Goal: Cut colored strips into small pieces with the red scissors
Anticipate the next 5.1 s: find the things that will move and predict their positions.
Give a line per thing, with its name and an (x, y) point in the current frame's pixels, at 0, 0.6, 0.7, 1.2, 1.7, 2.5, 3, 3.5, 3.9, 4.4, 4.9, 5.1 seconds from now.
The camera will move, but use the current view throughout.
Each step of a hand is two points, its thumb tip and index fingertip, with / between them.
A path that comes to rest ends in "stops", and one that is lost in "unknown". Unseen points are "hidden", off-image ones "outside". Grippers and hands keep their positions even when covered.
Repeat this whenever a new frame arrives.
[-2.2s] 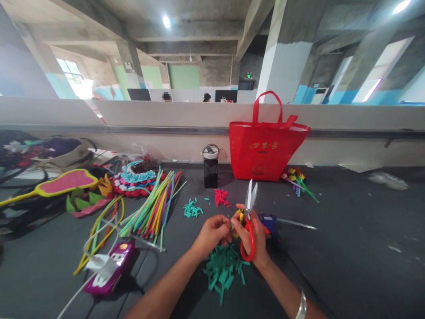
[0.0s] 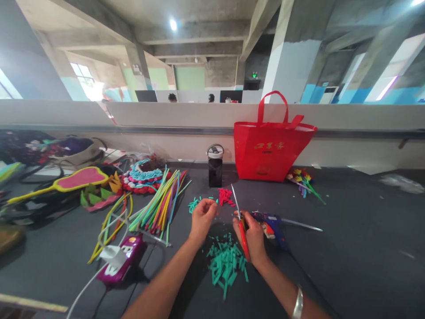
red-handled scissors: (241, 223) (245, 222) (245, 222) (244, 222) (241, 224) (243, 225) (246, 221) (246, 223) (232, 232) stops
short green pipe-cleaner piece: hidden hidden hidden hidden (228, 227) (234, 220) (232, 223) (226, 209) (221, 205) stops
left hand: (216, 204)/(215, 206) (222, 221)/(225, 221) (228, 233)/(234, 233) (230, 246)/(231, 247) (229, 222)/(228, 226) (229, 219)/(231, 219) (229, 222)/(230, 222) (226, 215)/(225, 215) (222, 211)/(221, 212) stops
right hand: (236, 220)/(235, 214) (239, 219)/(238, 212) (239, 218)/(238, 211) (239, 218)/(238, 212) (231, 223)/(232, 213) (233, 224)/(234, 213) (238, 221)/(238, 209) (236, 221)/(238, 210) (231, 232)/(230, 215) stops

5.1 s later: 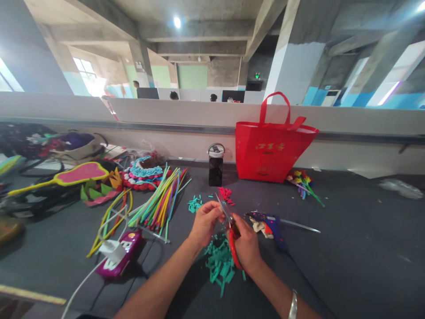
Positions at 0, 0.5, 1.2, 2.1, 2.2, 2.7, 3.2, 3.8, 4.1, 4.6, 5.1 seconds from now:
red-handled scissors: (230, 229) (231, 230) (233, 231) (245, 225) (246, 223) (246, 221) (238, 222) (231, 227) stops
short green pipe-cleaner piece: (221, 205) (223, 208) (226, 209) (231, 220) (230, 223) (232, 218) (225, 206) stops
left hand: (223, 209)/(221, 212) (226, 212)/(224, 214) (229, 216)/(227, 217) (230, 223)/(230, 224) (228, 219)/(228, 220) (231, 223)/(233, 224) (225, 211)/(224, 211) stops
right hand: (232, 228)/(229, 214) (233, 229)/(230, 214) (231, 230)/(229, 216) (236, 221)/(235, 210) (237, 220)/(237, 209) (237, 218)/(239, 207) (234, 221)/(236, 209) (233, 227)/(230, 211) stops

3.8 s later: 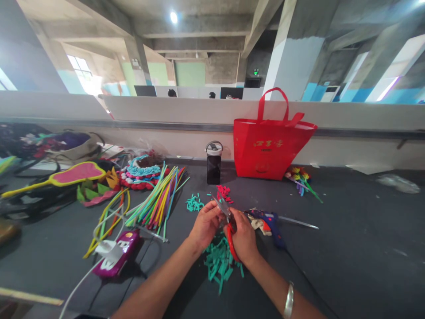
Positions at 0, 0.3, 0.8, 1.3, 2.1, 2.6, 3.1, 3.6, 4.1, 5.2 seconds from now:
red-handled scissors: (229, 225) (229, 225) (229, 224) (228, 225) (230, 225) (245, 220) (249, 216) (246, 218) (228, 225) (231, 224)
short green pipe-cleaner piece: (220, 202) (220, 202) (220, 202) (220, 203) (223, 206) (230, 216) (235, 217) (231, 215) (218, 201) (220, 203)
left hand: (223, 208)/(222, 207) (222, 209)/(221, 208) (221, 208)/(221, 208) (221, 208)/(220, 209) (224, 210)/(223, 212) (229, 220)/(229, 221) (226, 230)/(232, 225) (232, 218)/(231, 220) (220, 207)/(220, 207) (221, 207)/(220, 210)
right hand: (231, 225)/(228, 209) (231, 225)/(228, 210) (230, 225)/(228, 211) (230, 225)/(227, 211) (231, 225)/(227, 213) (235, 217)/(237, 206) (241, 214)/(241, 205) (238, 215)/(238, 205) (231, 226)/(227, 210) (232, 224)/(228, 214)

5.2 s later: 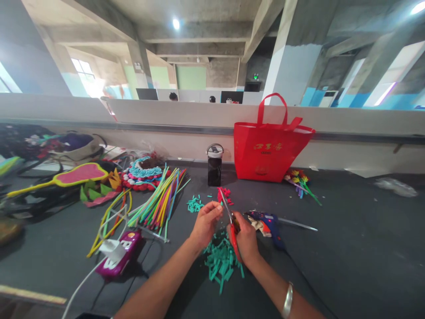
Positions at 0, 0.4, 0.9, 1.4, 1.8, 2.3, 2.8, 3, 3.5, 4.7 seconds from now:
red-handled scissors: (232, 225) (234, 223) (238, 221) (241, 218) (241, 218) (242, 219) (228, 225) stops
short green pipe-cleaner piece: hidden hidden hidden hidden hidden (231, 223) (219, 202) (222, 203) (221, 204) (223, 206)
left hand: (222, 208)/(221, 211) (219, 205)/(218, 208) (197, 198)/(195, 194) (223, 226)/(229, 227) (226, 241)/(231, 243) (229, 225)/(228, 225) (220, 206)/(219, 206) (223, 209)/(223, 208) (223, 210)/(221, 212) (225, 213)/(223, 214)
right hand: (233, 225)/(229, 215) (233, 221)/(231, 214) (235, 219)/(233, 211) (237, 215)/(236, 208) (237, 215)/(236, 208) (234, 215)/(234, 209) (231, 223)/(229, 210) (233, 224)/(230, 210) (231, 226)/(227, 213) (232, 228)/(226, 216)

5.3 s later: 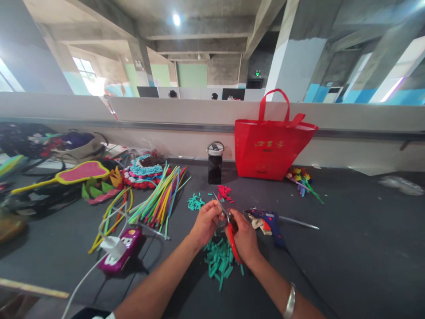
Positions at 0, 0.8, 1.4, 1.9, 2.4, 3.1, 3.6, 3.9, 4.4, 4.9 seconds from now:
red-handled scissors: (230, 226) (230, 226) (238, 220) (242, 217) (247, 214) (247, 214) (242, 219) (229, 226) stops
short green pipe-cleaner piece: (221, 202) (222, 203) (222, 206) (230, 219) (233, 220) (233, 216) (223, 202) stops
left hand: (223, 208)/(221, 210) (224, 210)/(222, 212) (224, 213)/(222, 212) (230, 226)/(230, 223) (230, 226)/(230, 225) (230, 220)/(231, 221) (224, 210)/(223, 211) stops
right hand: (230, 226)/(227, 211) (231, 226)/(226, 213) (234, 219)/(231, 211) (234, 216)/(234, 205) (238, 212)/(239, 204) (238, 212)/(240, 204) (234, 215)/(236, 206) (229, 225)/(228, 210) (230, 226)/(227, 211) (231, 225)/(225, 215)

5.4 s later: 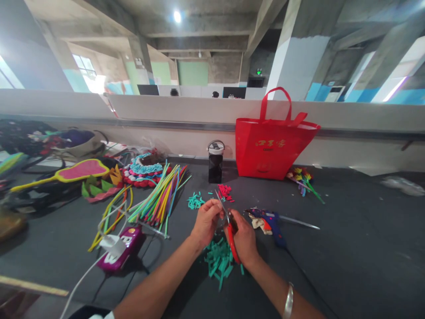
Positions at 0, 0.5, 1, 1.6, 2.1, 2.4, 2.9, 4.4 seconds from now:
red-handled scissors: (229, 225) (229, 226) (233, 224) (247, 218) (249, 216) (242, 220) (229, 225) (230, 224)
short green pipe-cleaner piece: (221, 201) (221, 202) (221, 201) (232, 217) (234, 215) (226, 204) (220, 200) (221, 201)
left hand: (222, 206)/(221, 209) (223, 207)/(221, 209) (222, 206)/(220, 210) (231, 220)/(231, 221) (232, 219)/(231, 219) (226, 210)/(225, 211) (221, 205)/(219, 206) (223, 206)/(221, 207)
right hand: (230, 225)/(227, 211) (230, 225)/(226, 213) (231, 223)/(227, 215) (237, 215)/(238, 204) (240, 212)/(241, 203) (234, 214)/(235, 205) (229, 224)/(228, 209) (231, 224)/(228, 209)

